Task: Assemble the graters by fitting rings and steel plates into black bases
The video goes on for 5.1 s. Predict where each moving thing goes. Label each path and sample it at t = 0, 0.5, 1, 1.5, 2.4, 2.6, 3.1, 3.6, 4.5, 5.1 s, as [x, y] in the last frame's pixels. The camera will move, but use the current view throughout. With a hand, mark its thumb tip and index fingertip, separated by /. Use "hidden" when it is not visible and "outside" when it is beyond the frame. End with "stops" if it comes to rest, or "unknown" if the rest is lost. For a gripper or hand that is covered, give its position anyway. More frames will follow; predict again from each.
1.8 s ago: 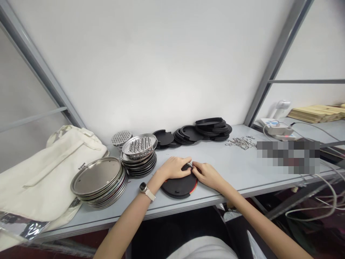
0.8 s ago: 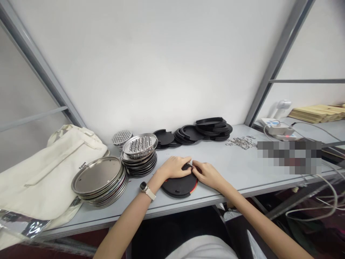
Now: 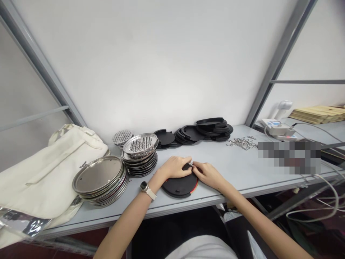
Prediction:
right hand: [194, 167]/[195, 173] [194, 167]/[196, 171] [194, 167]/[196, 172] [194, 166]/[195, 171] [194, 166]/[196, 171] [195, 164]/[196, 169] [194, 165]/[195, 171] [193, 165]/[190, 167] [195, 167]/[196, 170] [195, 167]/[196, 173]

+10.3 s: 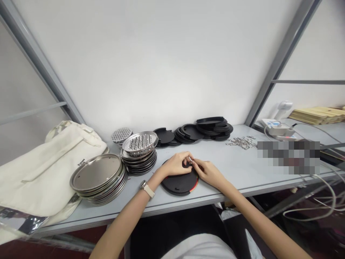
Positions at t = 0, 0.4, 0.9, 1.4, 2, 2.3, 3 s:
right hand: [193, 164]/[190, 167] [193, 163]/[192, 171] [193, 164]/[193, 172] [194, 164]/[196, 172] [192, 163]/[192, 169] stops

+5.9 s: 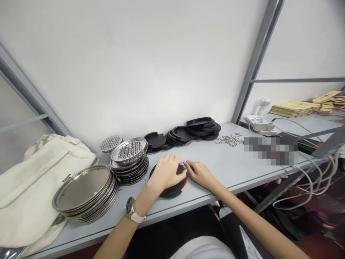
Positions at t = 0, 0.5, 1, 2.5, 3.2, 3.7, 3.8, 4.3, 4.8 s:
left hand: [186, 169]/[179, 165] [182, 170]/[180, 169] [182, 170]/[178, 171] [181, 170]/[181, 165] [181, 165]/[181, 164] [179, 164]/[182, 164] stops

